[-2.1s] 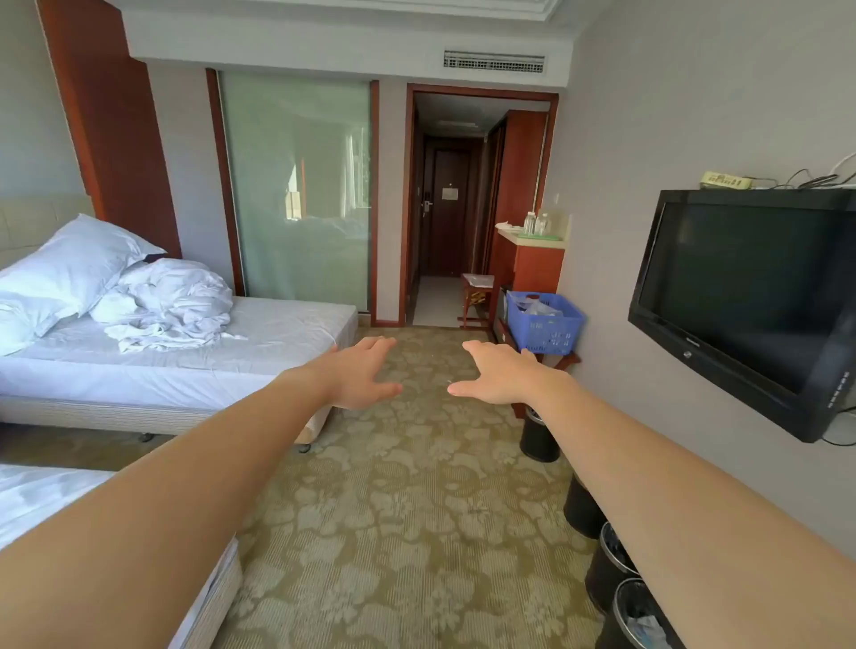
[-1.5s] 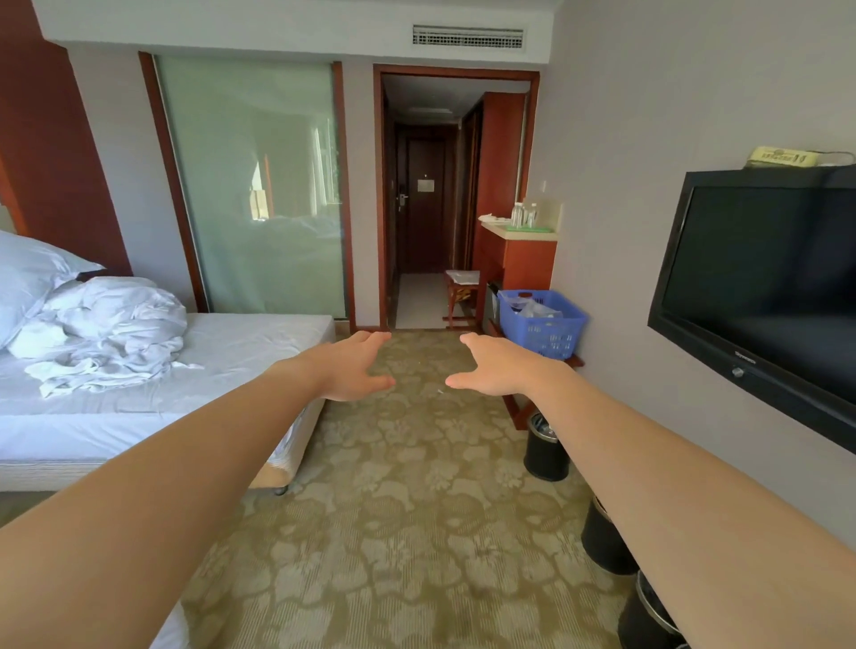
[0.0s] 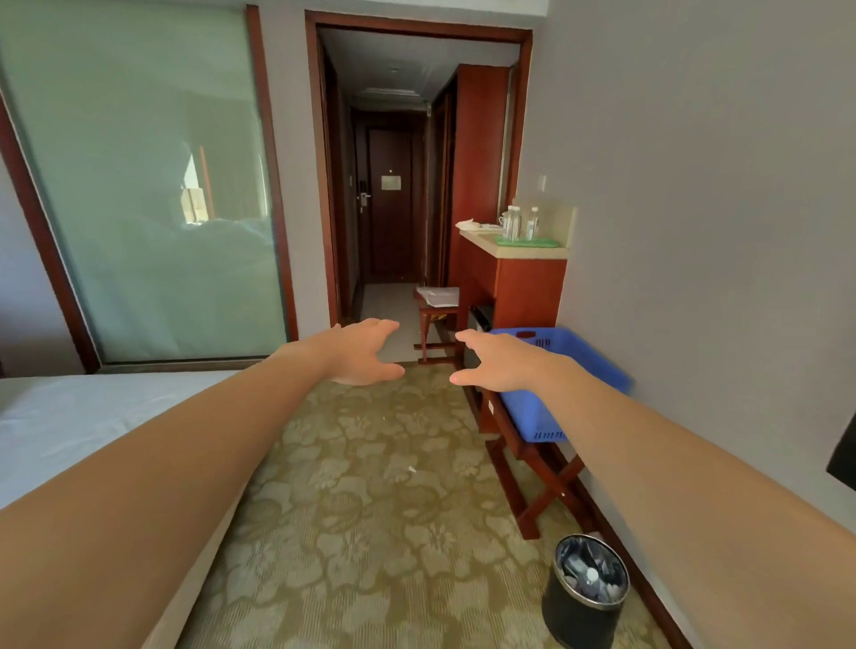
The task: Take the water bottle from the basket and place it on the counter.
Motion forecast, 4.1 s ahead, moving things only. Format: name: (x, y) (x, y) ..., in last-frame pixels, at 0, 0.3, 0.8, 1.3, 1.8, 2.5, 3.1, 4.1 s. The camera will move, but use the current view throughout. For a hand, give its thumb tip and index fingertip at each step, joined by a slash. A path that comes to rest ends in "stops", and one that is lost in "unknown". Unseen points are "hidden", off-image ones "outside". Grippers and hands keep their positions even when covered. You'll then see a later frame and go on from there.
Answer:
left hand: (405, 368)/(400, 317) (434, 343)/(430, 302) (469, 300)/(462, 274) (477, 275)/(479, 256) (534, 296)/(547, 283) (551, 315)/(569, 310) (542, 329)/(561, 329) (560, 378)/(566, 384)
right hand: (452, 375)/(458, 328) (479, 347)/(486, 312) (493, 302)/(500, 280) (496, 279)/(509, 264) (552, 294)/(575, 284) (559, 315)/(581, 314) (546, 332)/(563, 338) (561, 377)/(567, 383)

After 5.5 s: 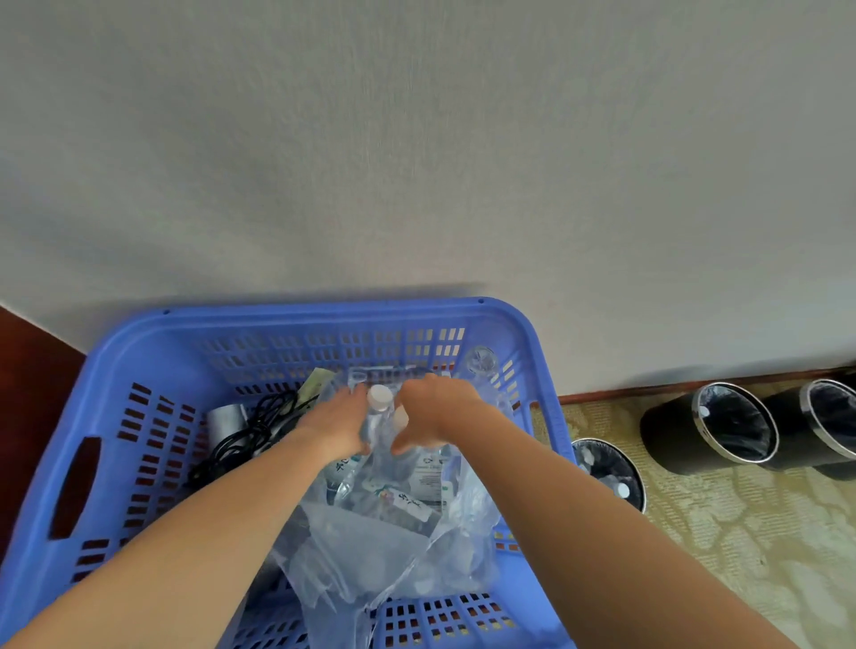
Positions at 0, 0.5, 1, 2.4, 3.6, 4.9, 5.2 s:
clear water bottle with white cap and blue label: (376, 435) (324, 373) outside hidden hidden hidden hidden
clear water bottle with white cap and blue label: hidden (385, 377) (23, 55) hidden hidden hidden hidden
left hand: (371, 447)/(367, 387) (339, 383)/(328, 324) outside unknown
right hand: (390, 449)/(403, 402) (364, 362)/(376, 311) outside unknown

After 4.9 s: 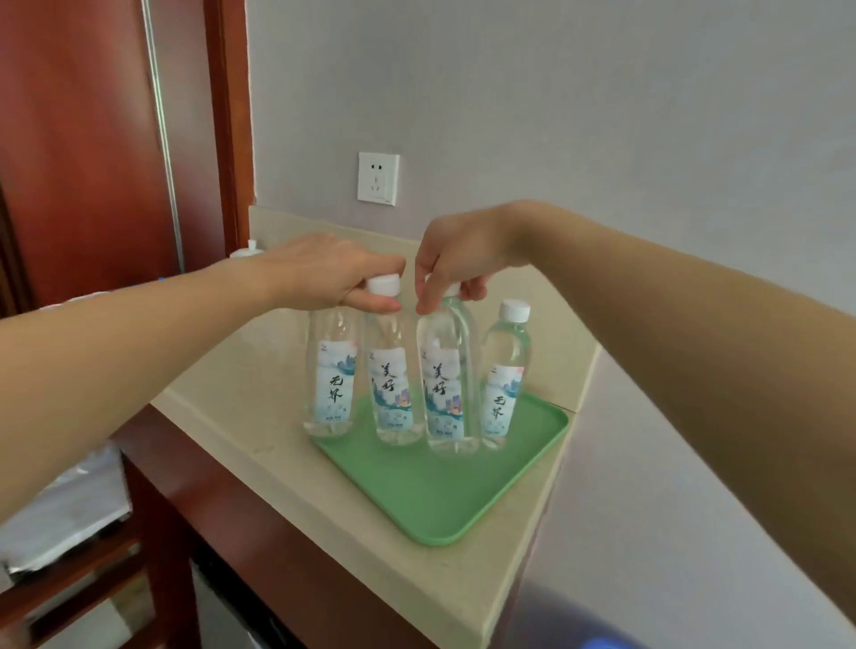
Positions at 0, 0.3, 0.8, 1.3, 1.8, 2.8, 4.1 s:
clear water bottle with white cap and blue label: (332, 364) (252, 299) (245, 289) (288, 281) (292, 284) (287, 283) (306, 281)
clear water bottle with white cap and blue-pink label: (392, 364) (298, 285) (273, 276) (311, 271) (318, 278) (316, 276) hidden
clear water bottle with white cap and blue-pink label: (448, 371) (346, 299) (313, 278) (345, 288) (346, 288) (340, 285) (336, 284)
left hand: (399, 304)/(382, 284) (317, 228)/(315, 219) (292, 252)/(288, 238) (323, 254)/(324, 244) (336, 253)/(337, 246) (337, 257)/(340, 249) (307, 242)/(320, 236)
right hand: (418, 313)/(425, 301) (342, 234)/(348, 229) (315, 242)/(321, 241) (348, 258)/(349, 256) (354, 263)/(356, 255) (364, 261)/(347, 255) (283, 253)/(321, 239)

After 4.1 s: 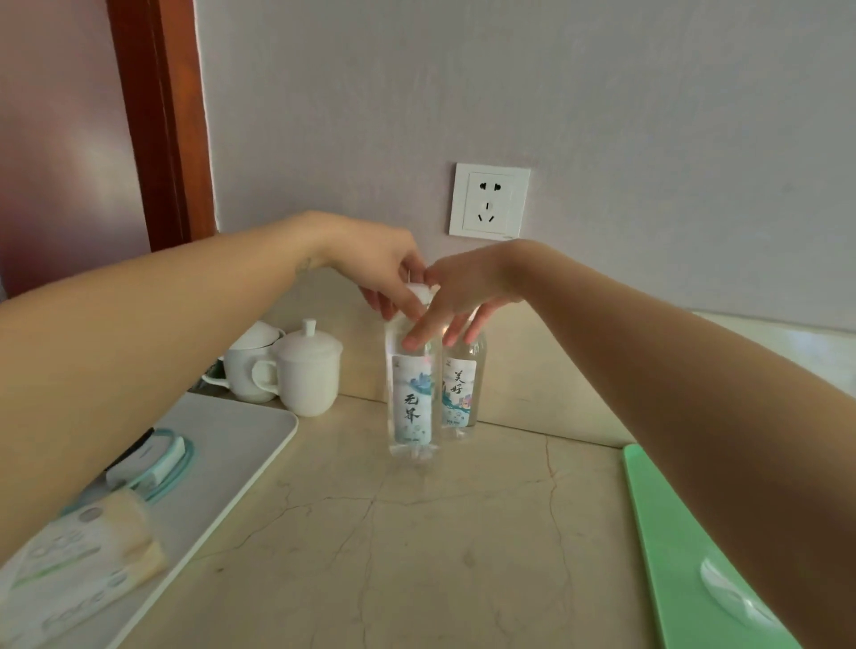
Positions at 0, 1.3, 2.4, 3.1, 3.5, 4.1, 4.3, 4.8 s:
clear water bottle with white cap and blue label: (413, 377) (512, 386) stops
clear water bottle with white cap and blue label: (740, 586) (740, 586) (573, 369) (398, 383) stops
clear water bottle with white cap and blue label: outside outside (664, 416) (452, 399) stops
left hand: (427, 319)/(422, 300) (530, 290)/(560, 259) (585, 310)/(588, 298) (386, 327)/(426, 333) (423, 340)/(423, 311) (418, 337)/(426, 316) (415, 337)/(419, 317) (401, 378)/(397, 306)
right hand: (406, 349)/(416, 303) (606, 316)/(612, 300) (664, 337)/(660, 329) (445, 339)/(451, 314) (446, 348)/(447, 314) (456, 354)/(457, 310) (449, 351)/(449, 310) (464, 316)/(494, 306)

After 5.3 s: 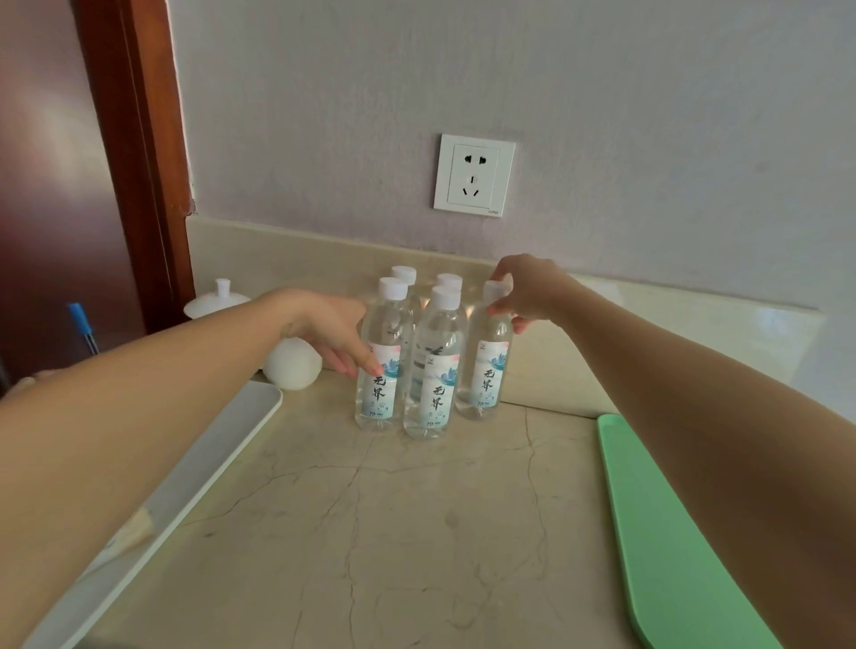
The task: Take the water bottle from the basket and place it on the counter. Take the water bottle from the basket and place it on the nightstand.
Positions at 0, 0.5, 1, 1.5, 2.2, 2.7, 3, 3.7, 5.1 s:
clear water bottle with white cap and blue label: (487, 352) (503, 342) stops
clear water bottle with white cap and blue label: (383, 356) (385, 356) (387, 357) (402, 348) stops
clear water bottle with white cap and blue label: (435, 364) (435, 368) (441, 365) (511, 381) stops
left hand: (380, 374)/(386, 359) (383, 376)/(393, 359) (391, 371)/(383, 343) outside/(840, 455) outside outside outside outside outside
right hand: (488, 314)/(494, 281) (443, 314)/(432, 290) (439, 312)/(440, 280) (820, 431)/(817, 420) outside outside outside outside outside

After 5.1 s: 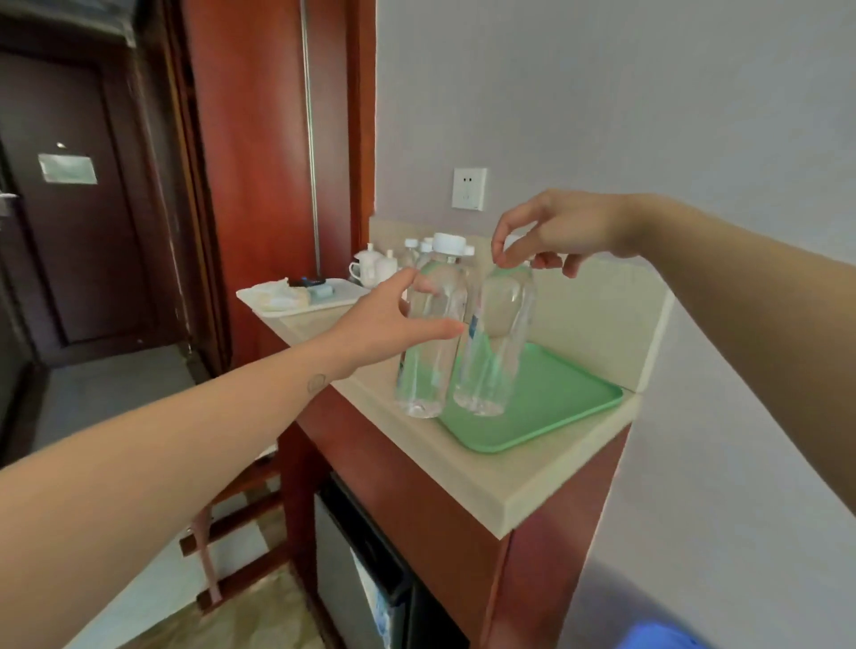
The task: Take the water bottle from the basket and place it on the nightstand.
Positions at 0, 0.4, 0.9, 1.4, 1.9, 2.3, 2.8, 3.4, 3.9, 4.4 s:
clear water bottle with white cap and blue-pink label: (432, 329) (394, 278) (428, 282) (421, 283) (416, 276) (422, 282) (428, 275) hidden hidden hidden
clear water bottle with white cap and blue label: (494, 337) (443, 288) (458, 289) (453, 283) (455, 282) (457, 284) (440, 296) hidden hidden hidden
left hand: (467, 327)/(440, 298) (417, 281)/(399, 258) (453, 293)/(440, 253) (454, 259)/(461, 249) (458, 260)/(440, 249) (459, 262)/(454, 252) (488, 261)/(494, 250) (845, 625)/outside outside outside
right hand: (501, 264)/(499, 263) (437, 242)/(455, 241) (465, 261)/(480, 260) (487, 264)/(474, 263) (479, 266)/(477, 255) (481, 264)/(488, 253) (515, 257)/(513, 257) outside outside outside

